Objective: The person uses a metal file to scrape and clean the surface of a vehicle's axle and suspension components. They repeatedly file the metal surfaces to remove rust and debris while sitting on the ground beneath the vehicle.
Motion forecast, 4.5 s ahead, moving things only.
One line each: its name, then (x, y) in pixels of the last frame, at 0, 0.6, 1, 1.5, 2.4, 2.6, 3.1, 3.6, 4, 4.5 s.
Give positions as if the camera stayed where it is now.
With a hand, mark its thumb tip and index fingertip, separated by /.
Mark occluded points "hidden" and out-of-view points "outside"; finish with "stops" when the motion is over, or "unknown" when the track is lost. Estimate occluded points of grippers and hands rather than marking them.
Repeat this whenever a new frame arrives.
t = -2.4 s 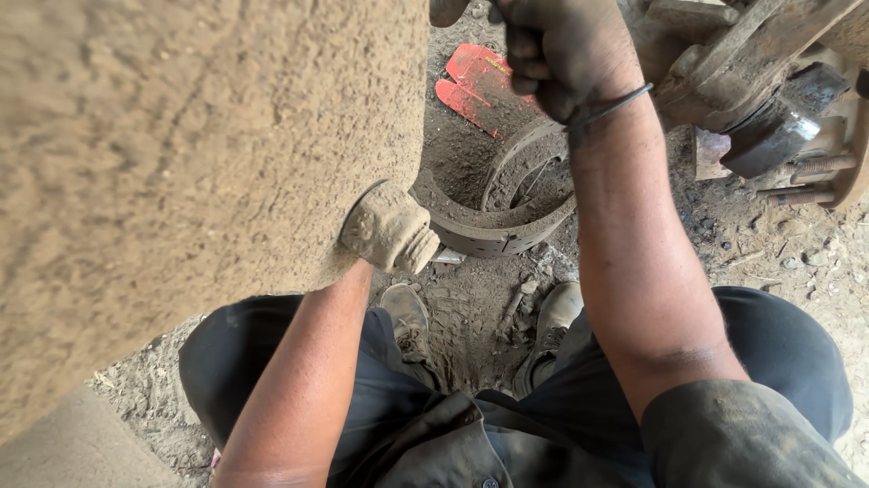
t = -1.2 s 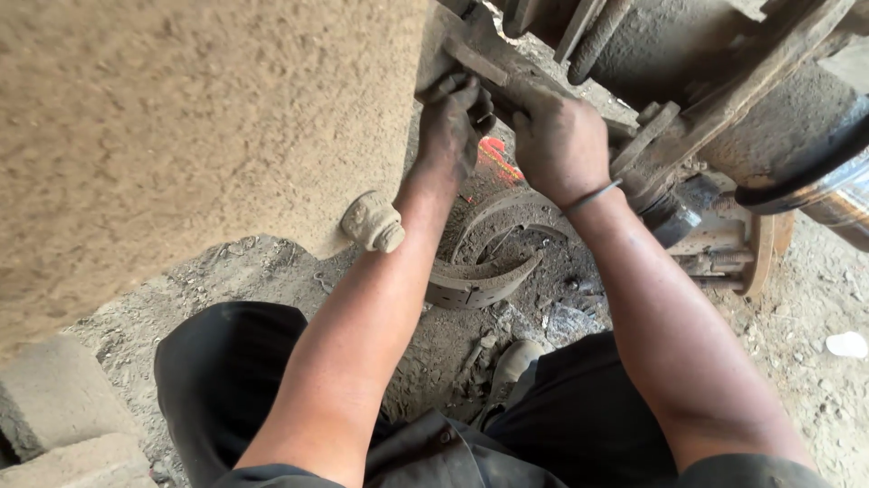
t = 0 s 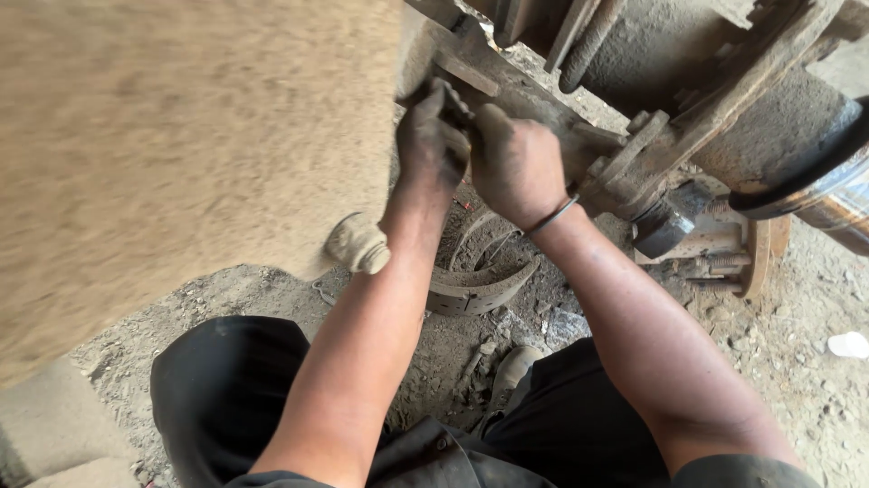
flat metal file: (459, 108) (466, 133) (470, 122) (471, 132) (477, 120) (486, 126) (487, 126) (500, 101) (487, 126) (498, 113)
left hand: (437, 83)/(448, 86) (452, 84)/(454, 76) (440, 73)/(447, 71) (447, 75)/(433, 84) (453, 78)/(473, 84) (468, 77)/(478, 94) (477, 79)/(492, 94) (473, 75)/(494, 73) (470, 94)/(483, 97) (476, 91)/(486, 101)
right hand: (475, 127)/(480, 138) (472, 147)/(475, 151) (472, 146)/(476, 151) (473, 154)/(477, 164) (472, 144)/(469, 147) (480, 146)/(475, 152) (491, 147)/(490, 157) (525, 118)/(517, 122) (501, 143)/(503, 146) (509, 129)/(508, 137)

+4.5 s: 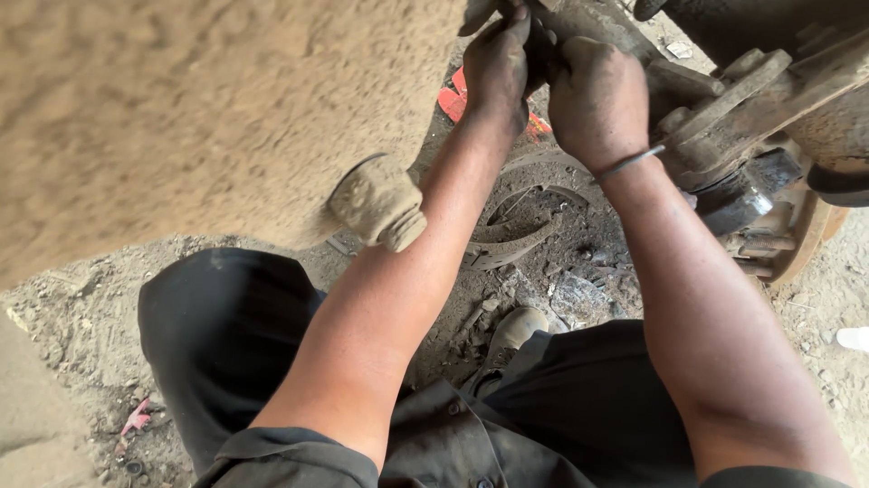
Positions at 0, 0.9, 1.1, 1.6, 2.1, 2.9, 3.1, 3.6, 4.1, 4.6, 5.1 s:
flat metal file: (547, 38) hidden hidden (472, 20) (477, 21) (485, 24) (487, 25) (491, 14) (480, 40) (478, 22) (522, 68)
left hand: (523, 6)/(533, 22) (502, 4)/(485, 20) (495, 5)/(490, 11) (479, 37)/(474, 29) (512, 13)/(505, 18) (487, 15)/(495, 46) (490, 22)/(489, 34) (488, 19)/(493, 27) (477, 50)/(476, 55) (463, 38)/(467, 45) (494, 88)/(499, 82)
right hand: (560, 61)/(557, 72) (503, 79)/(491, 88) (497, 73)/(483, 81) (456, 136)/(474, 127) (467, 124)/(480, 117) (494, 107)/(517, 90) (491, 106)/(525, 76) (492, 127)/(533, 69) (506, 130)/(547, 57) (498, 133)/(521, 84) (634, 54)/(626, 42)

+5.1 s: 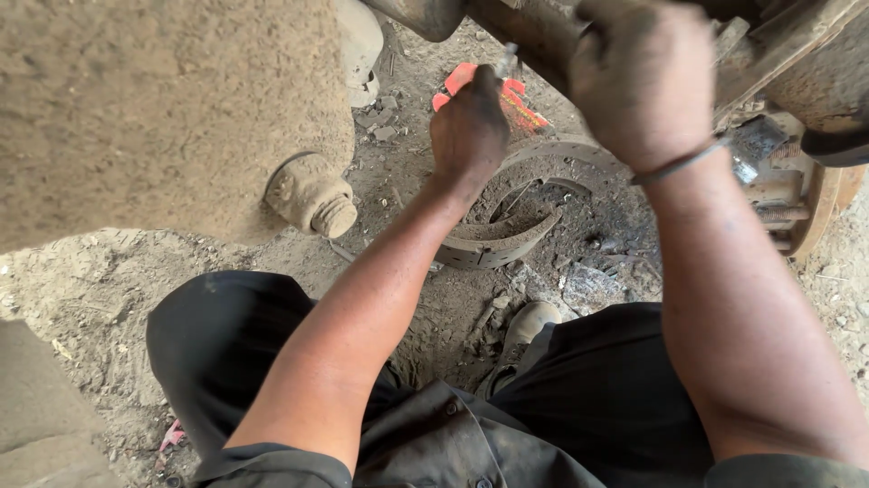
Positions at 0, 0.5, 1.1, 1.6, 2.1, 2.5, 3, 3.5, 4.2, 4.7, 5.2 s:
flat metal file: (504, 65) (473, 44) (458, 25) (500, 61) (543, 99) (553, 112) (566, 116) (578, 130) (471, 15) outside outside
left hand: (478, 88)/(483, 82) (462, 60)/(465, 71) (456, 49)/(461, 61) (503, 85)/(504, 89) (522, 110)/(522, 119) (534, 121)/(531, 133) (542, 131)/(546, 138) (556, 145)/(553, 160) (471, 4)/(466, 20) unknown
right hand: (600, 38)/(590, 27) (681, 16)/(677, 12) (645, 30)/(651, 19) (650, 26)/(654, 19) (655, 26)/(649, 20) (655, 24)/(649, 20) (653, 27)/(651, 33) (649, 31)/(642, 18) (520, 72)/(528, 31) (545, 19)/(535, 19) (554, 5)/(546, 17)

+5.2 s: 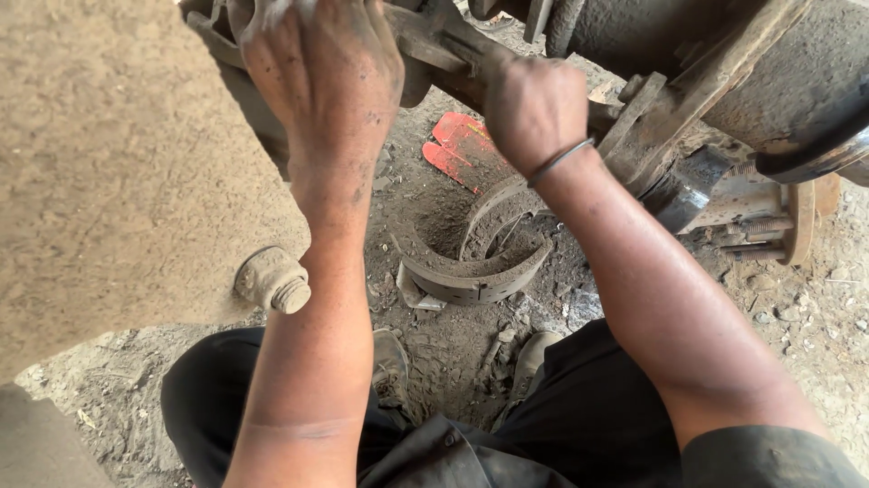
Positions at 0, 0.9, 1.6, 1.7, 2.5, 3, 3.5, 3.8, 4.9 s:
flat metal file: (464, 52) hidden outside outside hidden hidden (400, 89) (381, 87) (361, 87)
left hand: outside (280, 21)/outside (325, 65)/(265, 24) (324, 64)/(266, 26) (316, 66)/(262, 24) (308, 61)/(272, 21) (313, 54)/(277, 8) (324, 83)/(275, 8) unknown
right hand: (507, 67)/(501, 77) (489, 37)/(484, 49) (431, 16)/(431, 13) (431, 13)/(434, 15) (427, 20)/(411, 15) (437, 13)/(432, 11) (427, 109)/(426, 115) (399, 102)/(408, 126) (378, 100)/(389, 123)

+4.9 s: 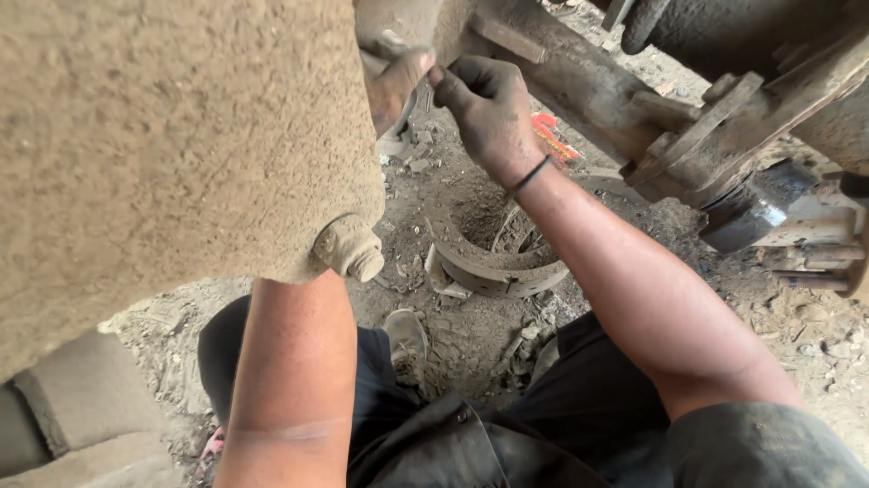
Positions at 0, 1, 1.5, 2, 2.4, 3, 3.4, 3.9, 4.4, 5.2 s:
flat metal file: (424, 65) (445, 92) (420, 111) (466, 76) (470, 72) (461, 59) (461, 78) (454, 45) (479, 70) (474, 84)
right hand: (439, 80)/(446, 104) (465, 115)/(464, 111) (452, 135)/(442, 116) (472, 92)/(466, 108) (466, 79)/(461, 101) (466, 72)/(462, 93) (460, 85)/(458, 106) (469, 79)/(464, 101) (478, 88)/(473, 109) (475, 112)/(467, 126)

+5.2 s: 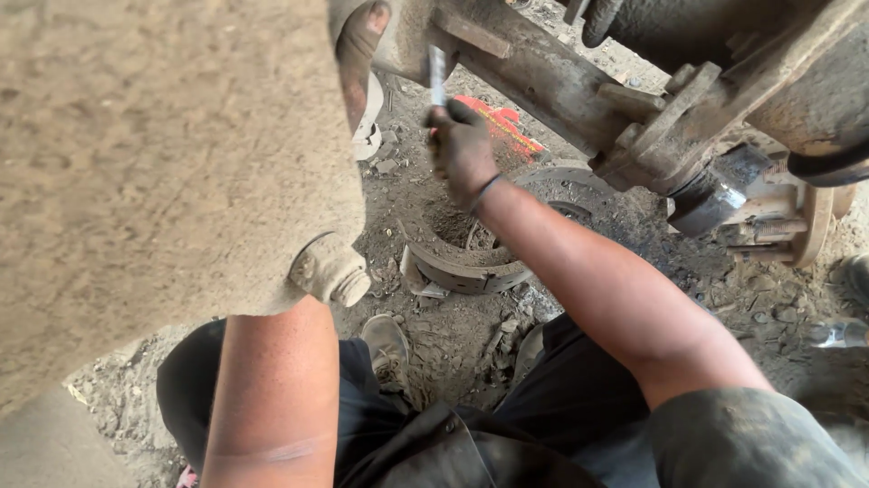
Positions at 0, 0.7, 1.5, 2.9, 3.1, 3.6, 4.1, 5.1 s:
flat metal file: (437, 81) (438, 86) (448, 111) (449, 94) outside (480, 13) (423, 38) (432, 102)
right hand: (441, 109)/(433, 125) (440, 115)/(435, 130) (445, 122)/(440, 138) (445, 97)/(451, 66) outside (467, 45)/(471, 47) (453, 78)/(454, 80) (450, 125)/(447, 134)

